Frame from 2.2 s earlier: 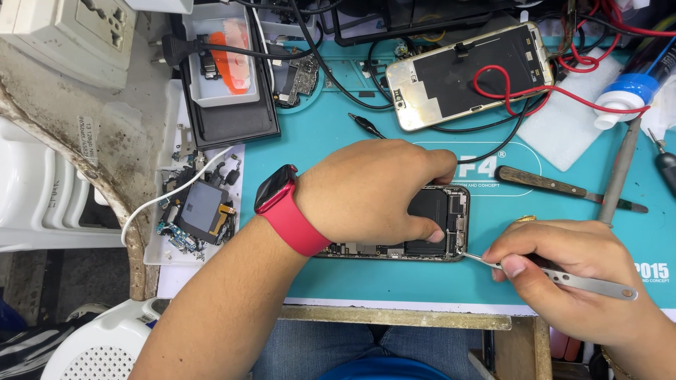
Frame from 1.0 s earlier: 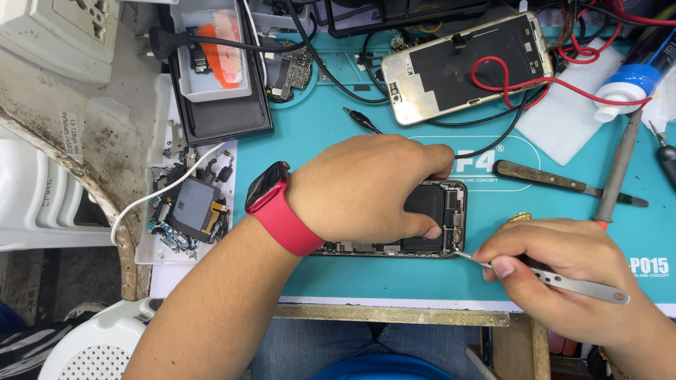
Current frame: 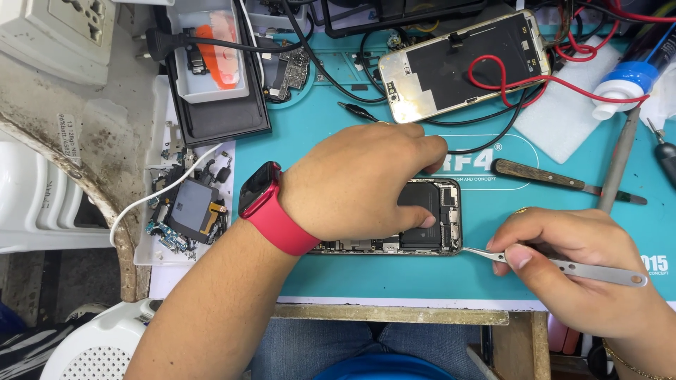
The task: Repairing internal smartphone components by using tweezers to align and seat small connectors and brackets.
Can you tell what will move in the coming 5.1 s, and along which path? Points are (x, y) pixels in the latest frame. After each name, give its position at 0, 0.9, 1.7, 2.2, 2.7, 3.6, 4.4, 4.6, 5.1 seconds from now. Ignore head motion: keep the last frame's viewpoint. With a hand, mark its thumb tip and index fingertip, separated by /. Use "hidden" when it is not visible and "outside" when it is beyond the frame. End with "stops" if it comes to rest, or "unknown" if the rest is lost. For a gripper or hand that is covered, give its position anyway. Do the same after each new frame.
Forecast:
curved metal tweezers: (557, 266) (573, 250) (568, 231) (534, 252) stops
left hand: (428, 222)/(423, 177) (439, 180)/(428, 162) (438, 163)/(417, 151) (439, 227)/(417, 176) stops
right hand: (508, 247)/(493, 254) (572, 248)/(545, 234) (548, 236)/(529, 219) (495, 256)/(493, 249) stops

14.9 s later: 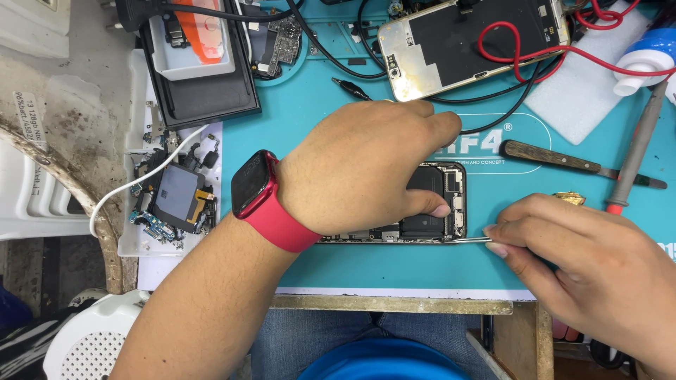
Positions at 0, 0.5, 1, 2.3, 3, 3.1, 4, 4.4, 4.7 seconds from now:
curved metal tweezers: (534, 246) (538, 244) (538, 244) (571, 216) (574, 221) (561, 217) (549, 231) (543, 236) (542, 236)
left hand: (442, 213)/(428, 153) (442, 213)/(426, 156) (441, 213)/(429, 151) (492, 189)/(465, 189) (492, 168)/(447, 191) (494, 149)/(427, 176) (437, 215)/(434, 166) stops
right hand: (496, 247)/(492, 237) (498, 246)/(497, 241) (501, 244)/(494, 238) (527, 213)/(532, 198) (536, 231)/(535, 199) (525, 218)/(518, 203) (505, 234)/(502, 224) (503, 238)/(499, 231) (505, 238)/(496, 233)

